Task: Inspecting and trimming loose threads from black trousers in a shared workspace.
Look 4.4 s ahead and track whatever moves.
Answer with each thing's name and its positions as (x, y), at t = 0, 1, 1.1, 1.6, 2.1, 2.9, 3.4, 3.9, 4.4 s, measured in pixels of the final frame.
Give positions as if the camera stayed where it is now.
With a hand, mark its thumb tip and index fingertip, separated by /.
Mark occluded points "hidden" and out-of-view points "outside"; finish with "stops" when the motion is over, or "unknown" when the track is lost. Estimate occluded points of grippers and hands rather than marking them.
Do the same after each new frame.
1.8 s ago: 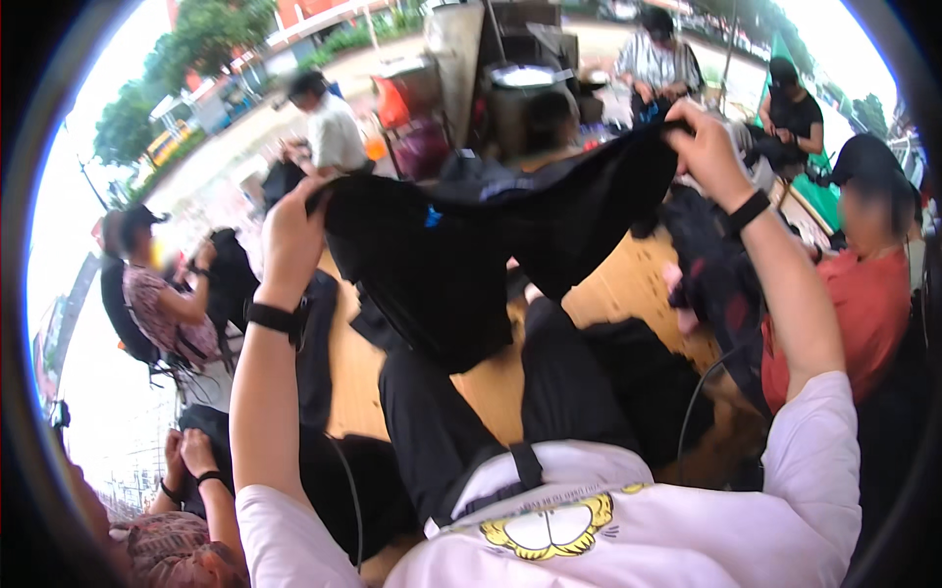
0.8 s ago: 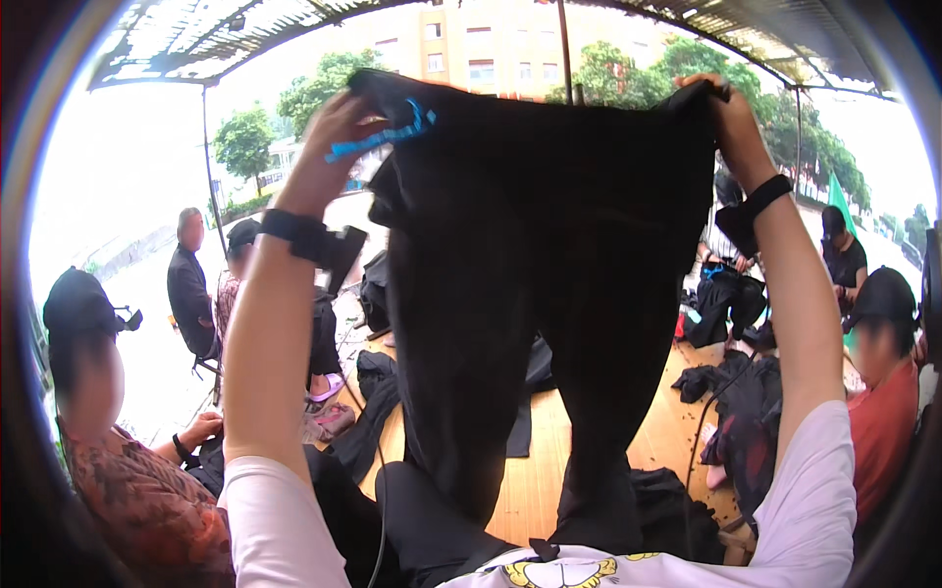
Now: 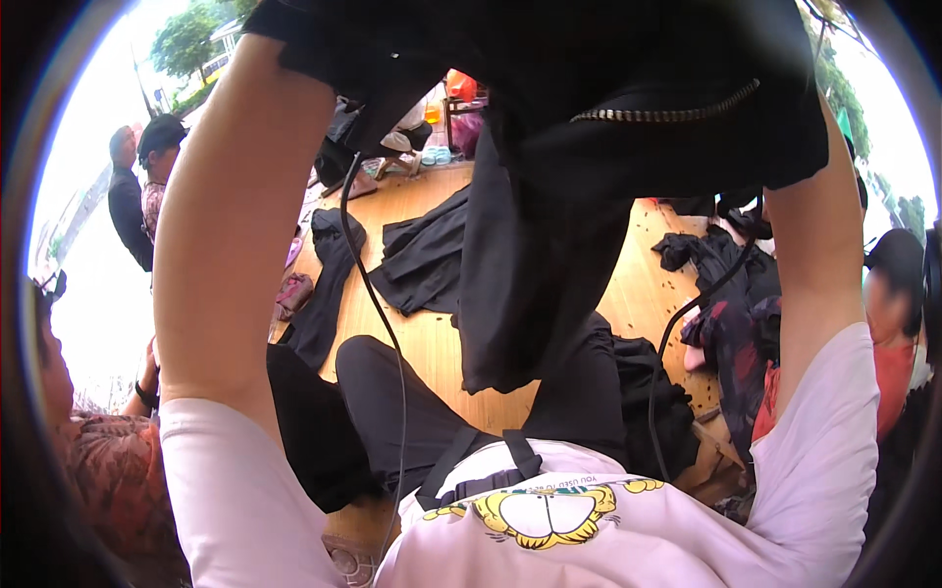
black trousers: (552, 147) (387, 174) (357, 223) (375, 414) (425, 402) (404, 402) (420, 361) (423, 387) (416, 385)
left hand: outside outside (242, 101)/(282, 74) (206, 556)/(185, 509) outside/(345, 570) (365, 401)/(362, 364) (363, 401)/(370, 386) (384, 407)/(390, 393) (372, 406)/(375, 383)
right hand: outside (489, 337)/(482, 305) (478, 357)/(469, 336) (494, 406)/(483, 400) (389, 350)/(378, 349) (471, 374)/(463, 367) (463, 237)/(457, 228) (431, 324)/(420, 316) (526, 258)/(533, 253)

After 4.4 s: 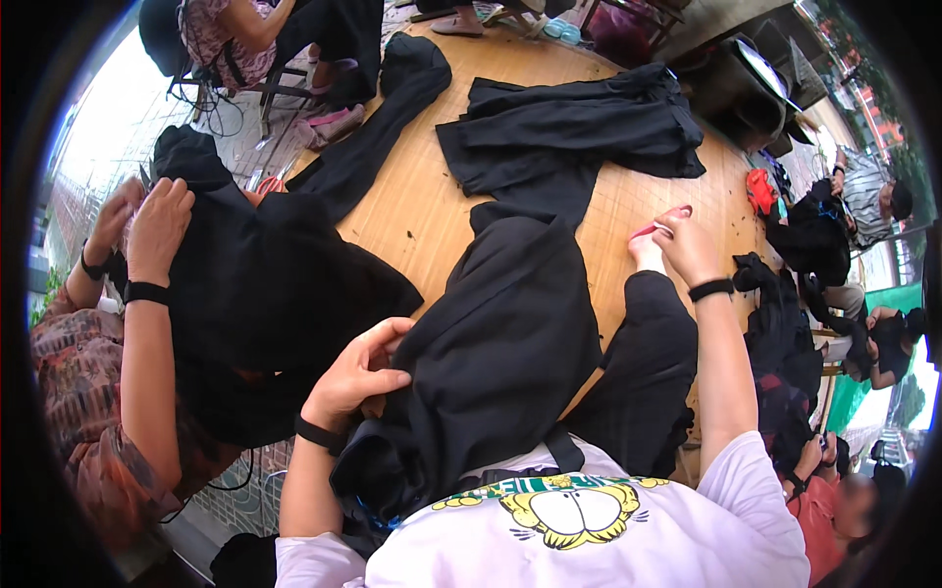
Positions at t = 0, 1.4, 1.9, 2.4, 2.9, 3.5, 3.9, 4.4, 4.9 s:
black trousers: (486, 360) (451, 383) (494, 351) (478, 340) (509, 347) (489, 362) (520, 347) (598, 366) (536, 368)
left hand: (415, 373)/(425, 331) (423, 337)/(427, 298) (407, 376)/(424, 348) (365, 420)/(376, 406) (278, 341)/(286, 323) (265, 374)/(275, 357) (393, 394)/(410, 380) (646, 303)/(669, 248) (640, 281)/(621, 226)
right hand: (659, 226)/(667, 223) (487, 371)/(486, 358) (595, 299)/(589, 298) (577, 259)/(584, 227) (618, 239)/(614, 227) (645, 239)/(643, 232) (636, 272)/(628, 273) (679, 315)/(662, 296) (613, 318)/(619, 244)

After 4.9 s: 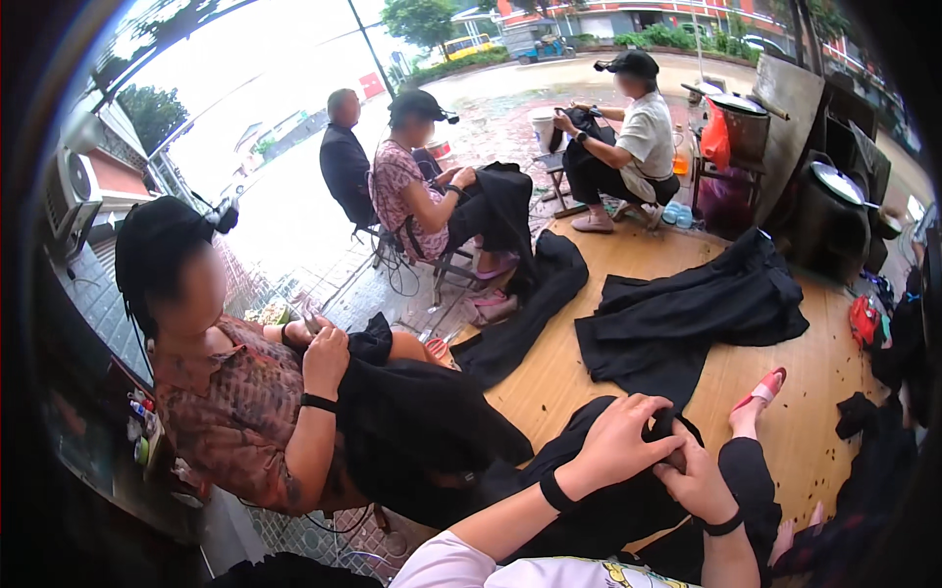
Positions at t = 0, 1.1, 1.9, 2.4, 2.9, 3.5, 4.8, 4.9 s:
black trousers: (596, 492) (604, 482) (600, 485) (604, 493) (608, 487) (621, 476) (592, 476) (590, 481)
thread snips: hidden hidden (717, 490) (711, 495) (708, 514) (716, 511) stops
left hand: (676, 436)/(668, 399) (569, 410)/(587, 417) (550, 489)/(567, 470) (561, 498)/(590, 456) (575, 485)/(595, 449) (544, 464)/(554, 456) (512, 444)/(517, 426) (516, 456)/(521, 430)
right hand: (660, 465)/(670, 412) (683, 481)/(684, 476) (707, 485)/(707, 479) (702, 494)/(705, 487) (681, 511)/(693, 511) (699, 508)/(707, 488) (707, 501)/(712, 492) (709, 502)/(714, 491)

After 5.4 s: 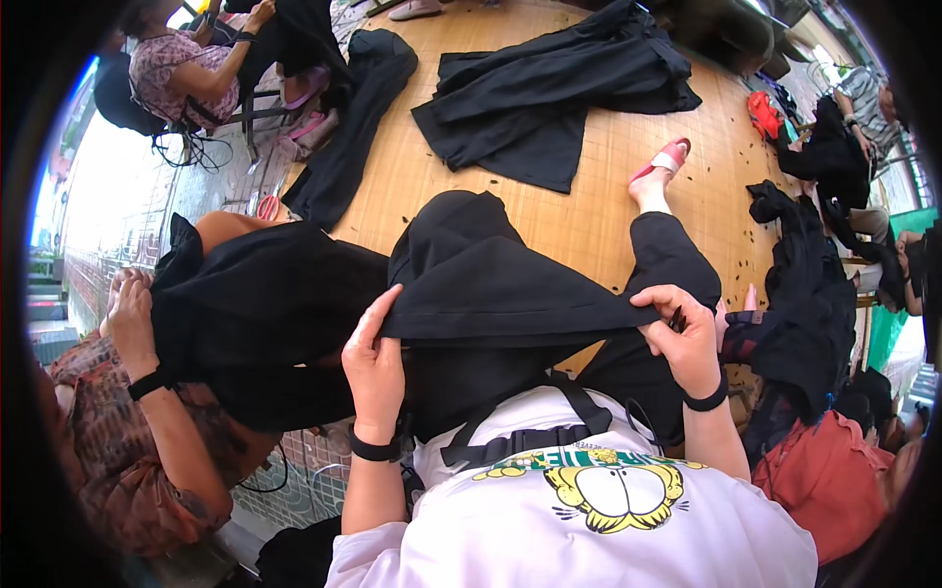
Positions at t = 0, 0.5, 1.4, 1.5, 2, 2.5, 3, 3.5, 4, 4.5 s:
black trousers: (486, 316) (491, 329) (497, 327) (499, 325) (485, 328) (480, 326) (474, 329) (546, 320) (508, 335) (501, 353)
thread snips: (676, 319) (679, 325) (684, 339) (684, 336) (681, 333) (683, 330) (680, 314) (676, 294) (659, 282) hidden
left hand: (393, 325)/(396, 288) (418, 399)/(431, 364) (442, 298)/(436, 298) (430, 294)/(426, 295) (404, 261)/(398, 248) (345, 241)/(344, 244) (292, 142)/(279, 143) (549, 338)/(562, 261) (501, 323)/(527, 315) (482, 335)/(509, 323)
right hand: (648, 329)/(637, 303) (658, 338)/(647, 315) (661, 344)/(654, 328) (660, 342)/(654, 327) (659, 337)/(652, 322) (666, 334)/(662, 323) (662, 338)/(658, 326) (637, 288)/(638, 276) (626, 272)/(617, 280) (538, 272)/(538, 288)

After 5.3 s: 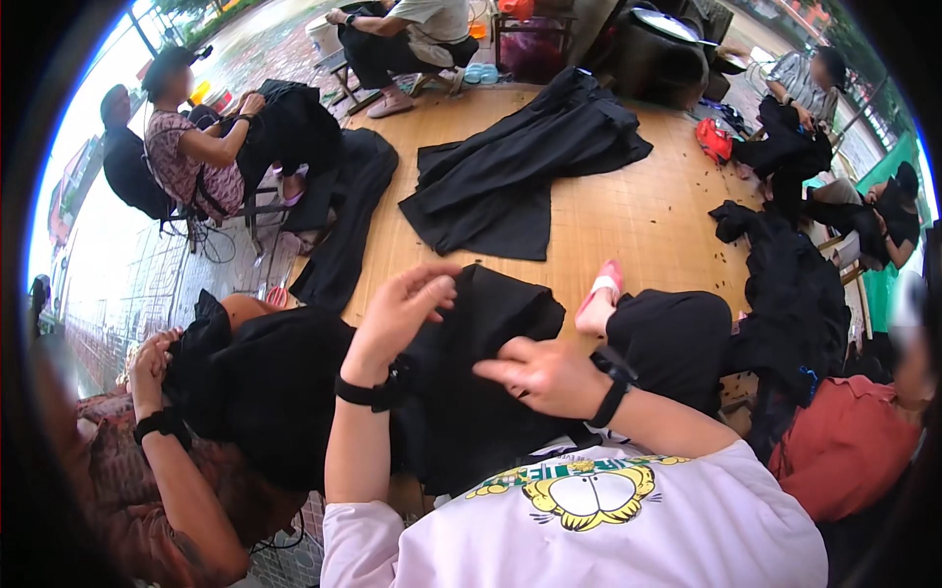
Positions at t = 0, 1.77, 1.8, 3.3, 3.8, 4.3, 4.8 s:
thread snips: hidden hidden hidden (583, 306) (537, 288) hidden hidden
left hand: (450, 295)/(458, 273) (392, 353)/(401, 346) (393, 353)/(402, 346) (402, 379)/(402, 371) (412, 406)/(411, 397) (405, 415)/(401, 415) (405, 411)/(403, 409)
right hand: (510, 386)/(483, 372) (562, 427)/(546, 423) (564, 419)/(546, 415) (556, 310)/(559, 311) (508, 295)/(515, 288) (516, 258)/(520, 263) (546, 342)/(542, 342)

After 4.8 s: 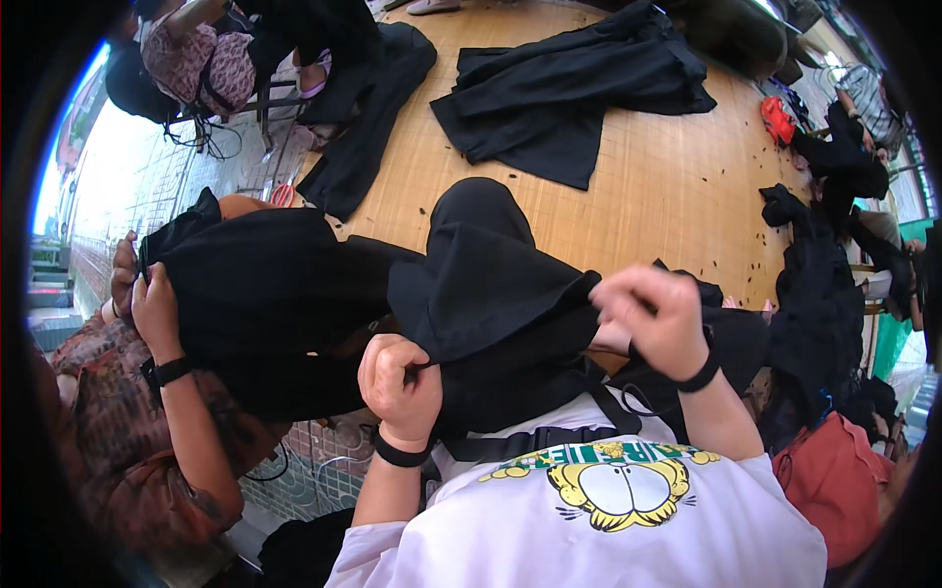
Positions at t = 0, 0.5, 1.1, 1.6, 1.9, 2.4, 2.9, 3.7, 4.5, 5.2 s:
black trousers: (493, 323) (492, 328) (502, 335) (518, 337) (511, 347) (486, 359) (485, 357) (490, 346) (640, 20) hidden
thread snips: hidden hidden (602, 418) (653, 343) (640, 363) (616, 396) (624, 405) hidden hidden hidden
left hand: (417, 353)/(417, 356) (411, 334)/(401, 340) (417, 366)/(409, 339) (447, 348)/(439, 296) (406, 318)/(423, 295) (378, 334)/(385, 311) (387, 349)/(401, 326) (405, 336)/(412, 309) (322, 269)/(349, 250) (423, 274)/(430, 269)
right hand: (605, 303)/(601, 301) (572, 375)/(563, 366) (594, 411)/(571, 406) (617, 333)/(638, 329) (602, 357)/(619, 348) (602, 395)/(594, 383) (600, 407)/(590, 394) (594, 302)/(581, 278) unknown

